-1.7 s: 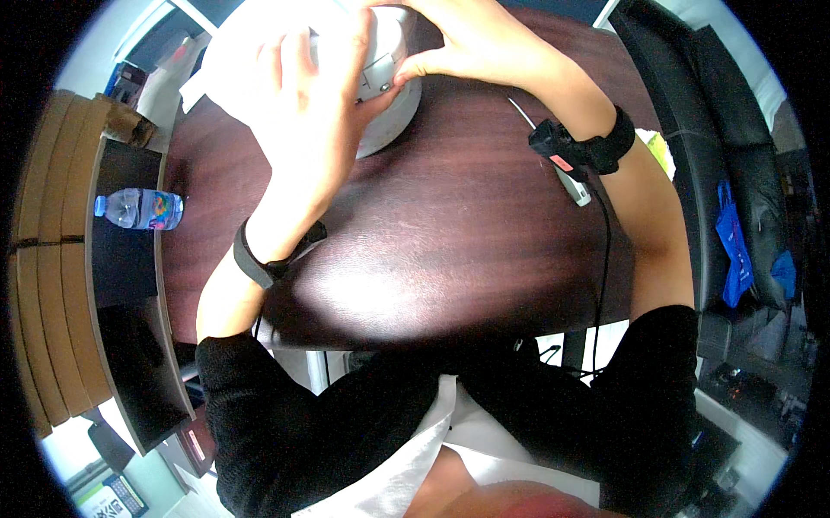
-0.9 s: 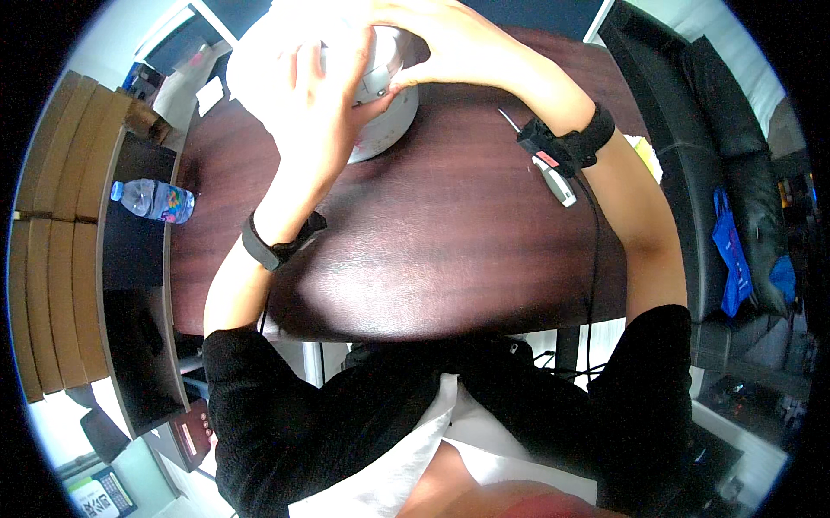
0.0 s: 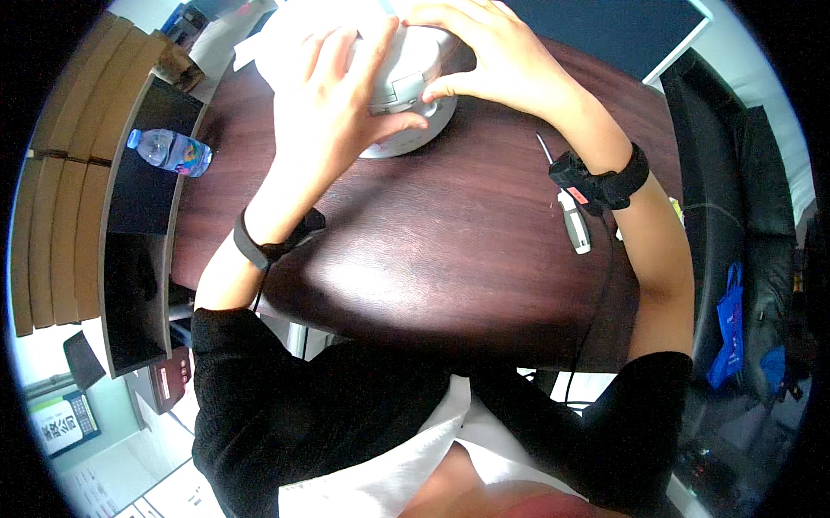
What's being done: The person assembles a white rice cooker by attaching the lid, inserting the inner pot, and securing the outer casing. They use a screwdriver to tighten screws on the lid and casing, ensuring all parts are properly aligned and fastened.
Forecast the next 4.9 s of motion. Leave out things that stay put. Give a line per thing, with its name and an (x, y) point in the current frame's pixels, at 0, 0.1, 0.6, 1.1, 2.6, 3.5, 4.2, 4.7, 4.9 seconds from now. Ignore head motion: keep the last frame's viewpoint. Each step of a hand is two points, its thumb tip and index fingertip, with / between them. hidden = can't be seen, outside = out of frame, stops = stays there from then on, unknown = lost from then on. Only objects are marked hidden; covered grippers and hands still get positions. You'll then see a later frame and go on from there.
left hand: (410, 108)/(407, 21) (395, 114)/(402, 21) (374, 110)/(395, 27) (367, 106)/(431, 73) (402, 106)/(418, 38) (413, 94)/(423, 29) stops

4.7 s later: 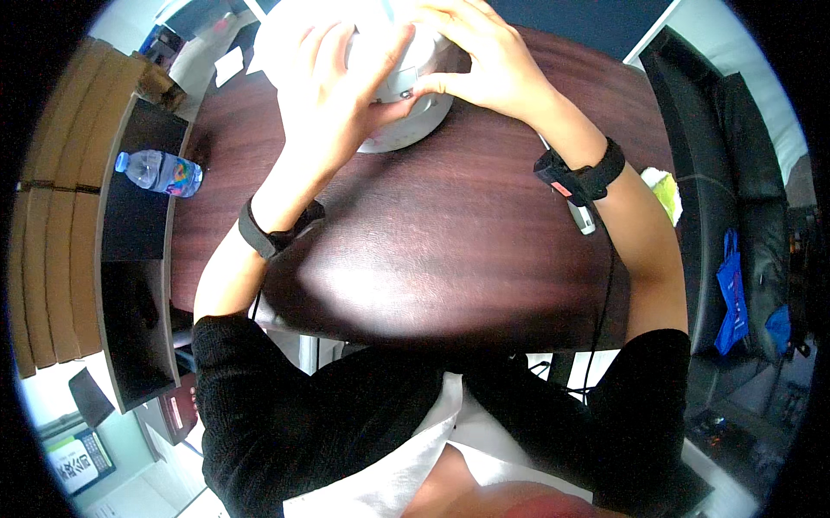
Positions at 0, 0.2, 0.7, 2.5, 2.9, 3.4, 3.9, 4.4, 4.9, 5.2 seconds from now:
gray and white screwdriver: (573, 198) (573, 198) (573, 198) (519, 189) (498, 210) (550, 170) (546, 170) (508, 203) (542, 173) (541, 173)
left hand: (404, 91)/(415, 26) (406, 90)/(419, 25) (408, 92)/(423, 29) (415, 99)/(438, 26) (427, 92)/(445, 23) (426, 91)/(440, 23) (419, 96)/(444, 21) stops
right hand: (416, 85)/(407, 13) (414, 85)/(407, 10) (534, 148)/(563, 131) (502, 204)/(516, 201) (503, 197)/(471, 228) (531, 182)/(550, 164) (527, 181)/(545, 164) (516, 183)/(482, 224) (534, 192)/(541, 167) (532, 189)/(541, 163)

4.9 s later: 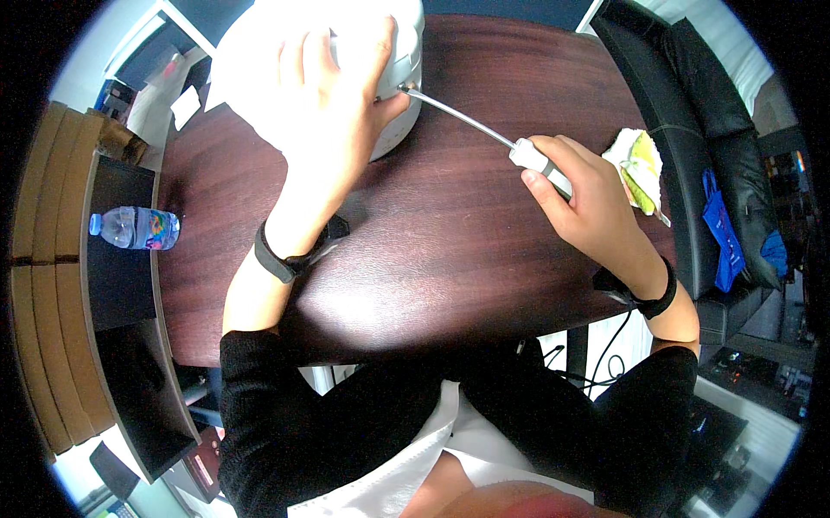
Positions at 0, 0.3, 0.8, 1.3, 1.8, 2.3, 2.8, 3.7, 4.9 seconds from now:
gray and white screwdriver: (527, 154) (525, 154) (535, 145) (540, 131) (506, 182) (524, 152) (529, 147) (523, 153) (520, 155)
right hand: (526, 174)/(527, 148) (524, 172)/(526, 144) (534, 165)/(537, 131) (543, 152)/(545, 117) (515, 183)/(481, 194) (521, 171)/(527, 143) (525, 161)/(527, 134) (518, 166)/(521, 146) (516, 169)/(521, 147)

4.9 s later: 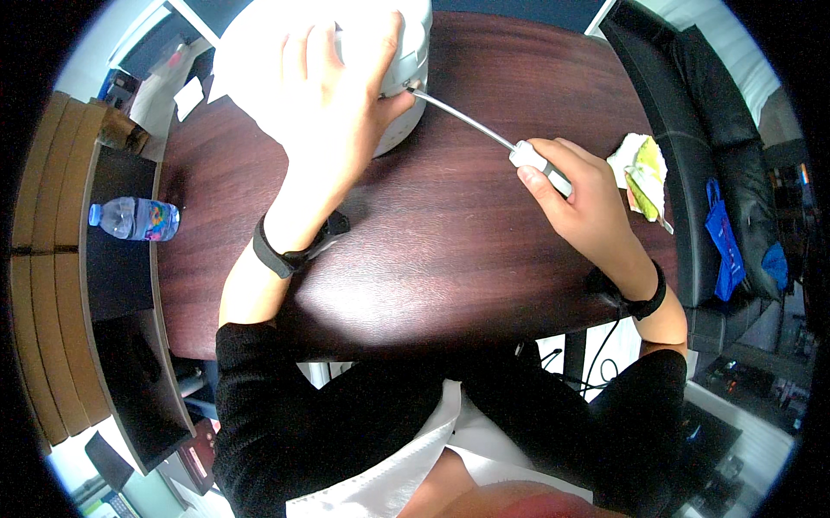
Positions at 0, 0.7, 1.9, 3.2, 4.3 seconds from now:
gray and white screwdriver: (525, 157) hidden (496, 184) (506, 173) (515, 147)

